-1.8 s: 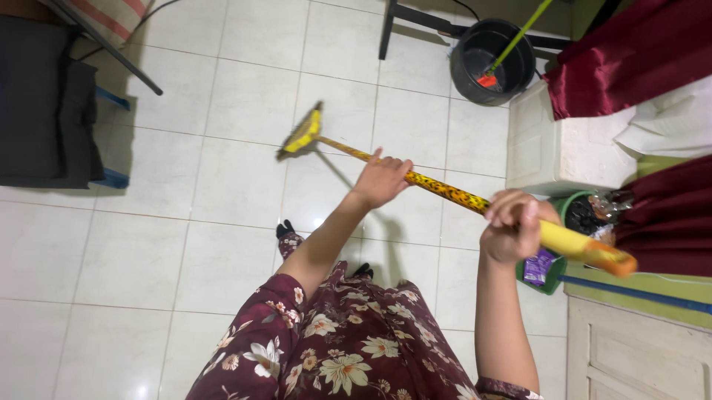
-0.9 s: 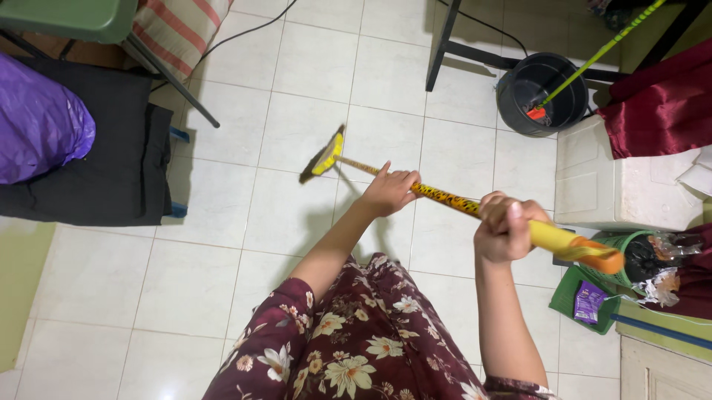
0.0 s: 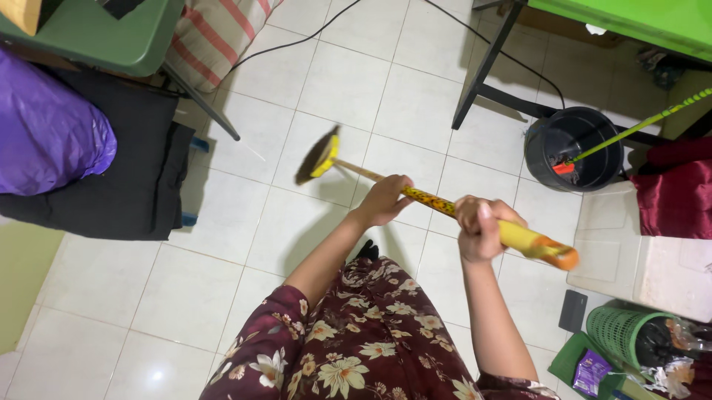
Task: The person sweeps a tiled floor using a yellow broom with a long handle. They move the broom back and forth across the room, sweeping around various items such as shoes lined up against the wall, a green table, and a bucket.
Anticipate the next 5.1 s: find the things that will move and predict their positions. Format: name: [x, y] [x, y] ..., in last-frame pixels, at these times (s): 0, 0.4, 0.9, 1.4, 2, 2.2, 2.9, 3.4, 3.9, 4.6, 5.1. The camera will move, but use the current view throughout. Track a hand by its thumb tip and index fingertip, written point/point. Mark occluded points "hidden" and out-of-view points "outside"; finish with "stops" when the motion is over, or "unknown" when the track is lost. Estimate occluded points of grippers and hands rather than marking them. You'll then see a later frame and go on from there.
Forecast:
yellow long-handled broom: [416, 194] [416, 167] [425, 172] [393, 147] [373, 139] [345, 126] [383, 175] [408, 182] [463, 249] [436, 234] [505, 280]
left hand: [413, 199]/[409, 188] [405, 172]/[401, 158] [418, 183]/[417, 169] [384, 157]/[383, 145] [374, 154]/[374, 141] [347, 143]/[346, 131] [381, 189]/[381, 176] [394, 192]/[394, 180] [449, 255]/[454, 242] [423, 234]/[424, 223] [484, 277]/[490, 267]
right hand: [486, 208]/[484, 229] [501, 178]/[499, 199] [500, 176]/[497, 198] [461, 156]/[460, 178] [424, 140]/[423, 167] [393, 126]/[392, 145] [456, 202]/[429, 214] [492, 214]/[471, 224] [556, 305]/[538, 319] [501, 280]/[483, 295] [593, 366]/[566, 370]

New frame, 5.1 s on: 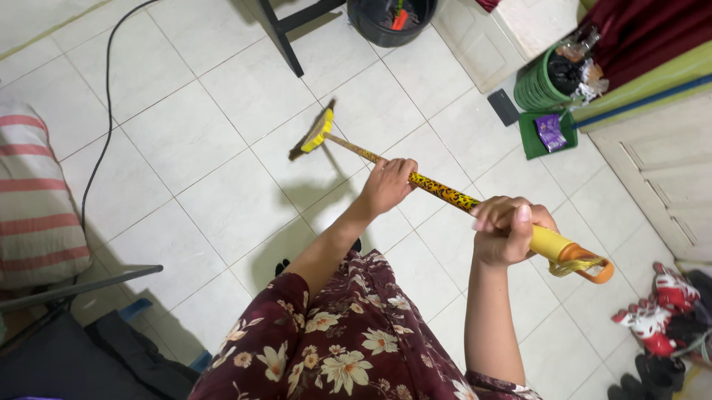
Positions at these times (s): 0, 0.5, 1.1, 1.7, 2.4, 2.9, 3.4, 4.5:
yellow long-handled broom: [425, 183] [342, 187] [396, 190] [363, 182] [525, 197] [428, 180] [423, 165] [162, 179]
left hand: [416, 182]/[412, 171] [340, 192]/[332, 180] [385, 193]/[387, 179] [359, 190]/[355, 175] [498, 197]/[500, 184] [415, 184]/[409, 173] [414, 171]/[404, 158] [198, 168]/[180, 161]
right hand: [526, 211]/[514, 227] [406, 183]/[401, 207] [466, 214]/[465, 235] [434, 187]/[433, 206] [629, 243]/[619, 262] [511, 195]/[510, 212] [532, 164]/[532, 182] [152, 181]/[193, 187]

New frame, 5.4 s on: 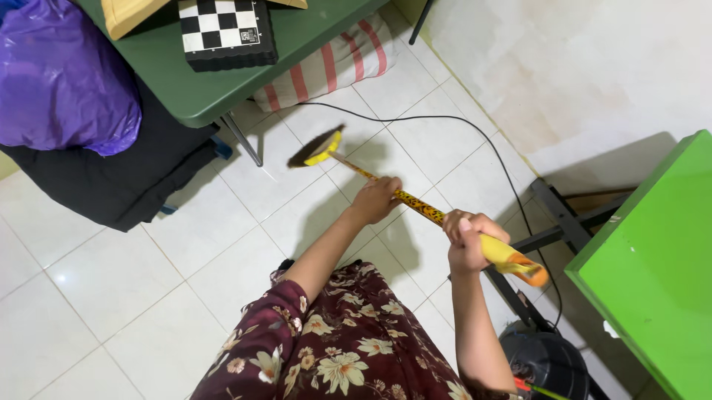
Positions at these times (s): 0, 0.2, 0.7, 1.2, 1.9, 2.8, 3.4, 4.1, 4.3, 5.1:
yellow long-handled broom: [408, 200] [418, 196] [369, 185] [431, 204] [457, 228] [454, 231] [435, 223] [449, 205] [488, 234] [535, 237]
left hand: [401, 201]/[395, 191] [407, 195]/[400, 185] [361, 186]/[360, 173] [418, 203]/[415, 189] [440, 222]/[443, 211] [439, 226]/[448, 212] [426, 225]/[432, 215] [436, 203]/[439, 194] [468, 233]/[472, 220] [509, 231]/[508, 218]
right hand: [466, 222]/[469, 242] [494, 222]/[491, 240] [420, 204]/[417, 221] [501, 246]/[495, 263] [535, 294]/[520, 312] [508, 313]/[492, 326] [475, 287]/[462, 305] [501, 252]/[491, 274] [585, 311]/[571, 331] [658, 323]/[644, 338]

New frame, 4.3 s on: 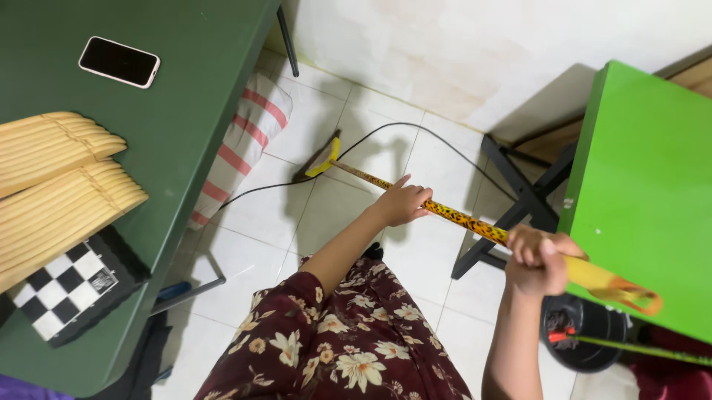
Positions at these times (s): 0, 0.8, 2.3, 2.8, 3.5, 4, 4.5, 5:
yellow long-handled broom: [441, 210] [477, 193] [378, 172] [379, 205] [380, 217] [396, 230] [393, 230] [425, 226]
left hand: [427, 212]/[424, 199] [458, 194]/[450, 184] [373, 181]/[375, 169] [370, 209]/[375, 198] [370, 223]/[377, 212] [383, 235]/[388, 230] [379, 236]/[384, 229] [405, 233]/[411, 225]
right hand: [545, 242]/[545, 262] [601, 222]/[599, 239] [420, 205]/[417, 226] [417, 252]/[409, 272] [408, 269]/[397, 286] [424, 283]/[411, 296] [415, 273]/[399, 286] [461, 270]/[446, 281]

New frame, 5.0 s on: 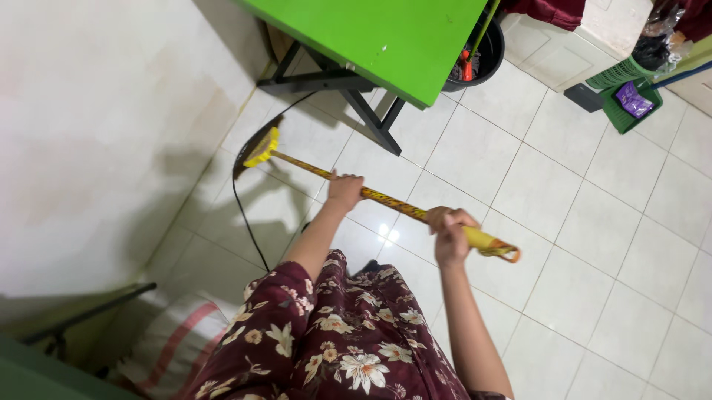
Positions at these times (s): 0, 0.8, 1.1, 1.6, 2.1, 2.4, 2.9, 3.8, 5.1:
yellow long-handled broom: [374, 196] [366, 190] [389, 209] [353, 190] [420, 224] [405, 196] [425, 199] [396, 184] [406, 180]
left hand: [367, 197]/[361, 186] [362, 196]/[361, 188] [383, 218]/[378, 211] [347, 194]/[346, 190] [408, 230]/[401, 228] [388, 200]/[384, 197] [407, 203]/[403, 203] [382, 187]/[379, 186] [413, 172]/[392, 185]
right hand: [450, 218]/[453, 235] [415, 219]/[416, 240] [448, 250]/[444, 269] [392, 220]/[391, 238] [499, 270]/[492, 291] [488, 235]/[483, 254] [512, 232]/[503, 251] [476, 198]/[471, 212] [507, 207]/[506, 228]

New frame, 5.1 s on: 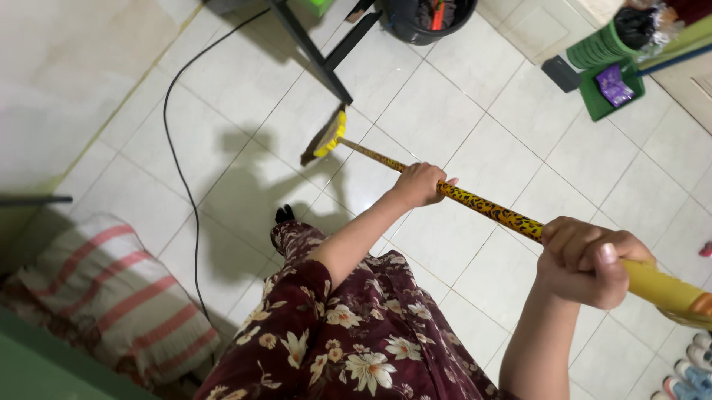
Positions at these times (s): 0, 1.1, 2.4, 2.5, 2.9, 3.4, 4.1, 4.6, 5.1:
yellow long-handled broom: [461, 196] [349, 237] [408, 220] [395, 219] [448, 210] [494, 227] [459, 231] [423, 226] [541, 220]
left hand: [456, 181]/[432, 194] [346, 223]/[342, 223] [385, 207]/[384, 206] [380, 209]/[374, 203] [435, 210]/[433, 192] [470, 220]/[468, 201] [442, 227]/[439, 213] [406, 225]/[401, 212] [506, 219]/[508, 200]
right hand: [605, 247]/[598, 266] [429, 277]/[441, 294] [500, 272]/[498, 278] [471, 256]/[475, 270] [544, 243]/[544, 257] [617, 290]/[610, 302] [560, 266]/[561, 281] [504, 235]/[508, 251] [676, 244]/[675, 261]

